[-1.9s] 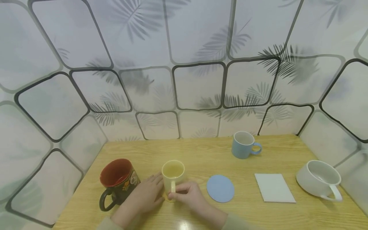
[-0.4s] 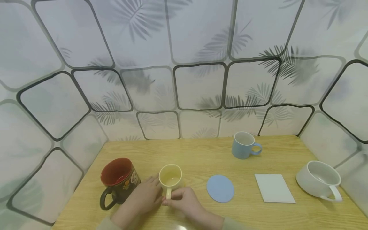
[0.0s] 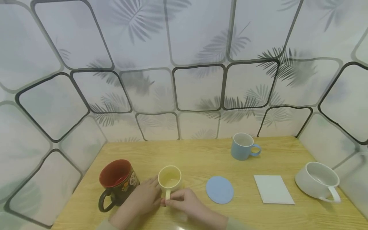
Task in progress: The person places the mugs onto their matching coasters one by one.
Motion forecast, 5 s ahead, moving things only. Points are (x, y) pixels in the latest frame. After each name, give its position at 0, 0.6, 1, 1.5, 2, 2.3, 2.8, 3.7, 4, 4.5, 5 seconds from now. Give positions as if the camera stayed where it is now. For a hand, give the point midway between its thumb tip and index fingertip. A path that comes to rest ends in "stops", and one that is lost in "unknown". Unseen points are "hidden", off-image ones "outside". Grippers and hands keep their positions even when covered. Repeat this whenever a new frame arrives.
left hand: (167, 189) (165, 188) (163, 187) (161, 185) (158, 185) (156, 184) (157, 182) (175, 186) (181, 189) (189, 193) (196, 196)
right hand: (163, 202) (164, 204) (166, 205) (172, 204) (179, 201) (185, 197) (194, 185) (210, 173) (215, 170) (225, 166) (231, 161)

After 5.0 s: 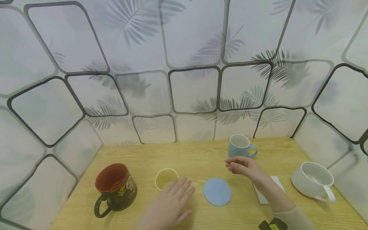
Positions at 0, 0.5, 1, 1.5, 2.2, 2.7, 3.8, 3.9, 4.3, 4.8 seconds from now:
left hand: (193, 198) (200, 202) (202, 203) (206, 199) (207, 195) (208, 194) stops
right hand: (228, 162) (232, 161) (240, 157) (247, 153) (249, 151) (253, 147) (258, 143) (258, 143) (259, 146) (257, 147)

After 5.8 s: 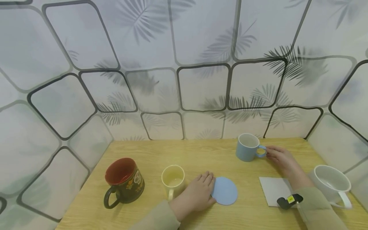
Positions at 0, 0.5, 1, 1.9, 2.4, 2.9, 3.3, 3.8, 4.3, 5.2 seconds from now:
light blue mug: (248, 148) (248, 147) (248, 148) (248, 151) (247, 152) (245, 152) (244, 153) (244, 154) (244, 155) (240, 164)
right hand: (265, 149) (260, 150) (258, 150) (257, 162) (250, 163) (246, 161) (244, 162) (243, 163) (242, 167) (238, 177)

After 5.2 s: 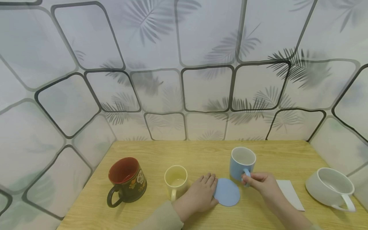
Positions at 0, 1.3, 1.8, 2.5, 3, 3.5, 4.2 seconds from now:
light blue mug: (243, 165) (235, 178) (231, 180) (228, 183) stops
right hand: (241, 178) (234, 192) (231, 194) (226, 199) (223, 200) (221, 203) (220, 202)

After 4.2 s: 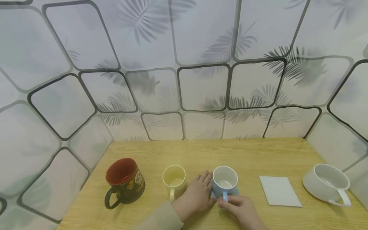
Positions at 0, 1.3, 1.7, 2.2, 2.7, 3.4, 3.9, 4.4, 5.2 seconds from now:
left hand: (215, 188) (214, 188) (213, 188) (213, 187) (212, 184) (212, 177) (217, 176) (224, 179) (237, 186)
right hand: (218, 201) (221, 200) (226, 201) (229, 200) (233, 197) (239, 193) (244, 185) (252, 181) (266, 175)

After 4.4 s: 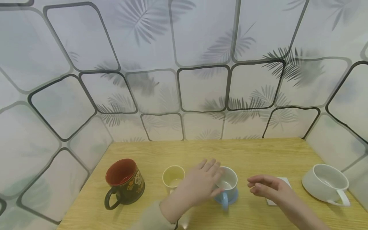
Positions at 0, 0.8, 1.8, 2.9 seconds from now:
left hand: (224, 180) (236, 187) (250, 193) (258, 200)
right hand: (251, 182) (265, 176) (293, 174) (325, 177)

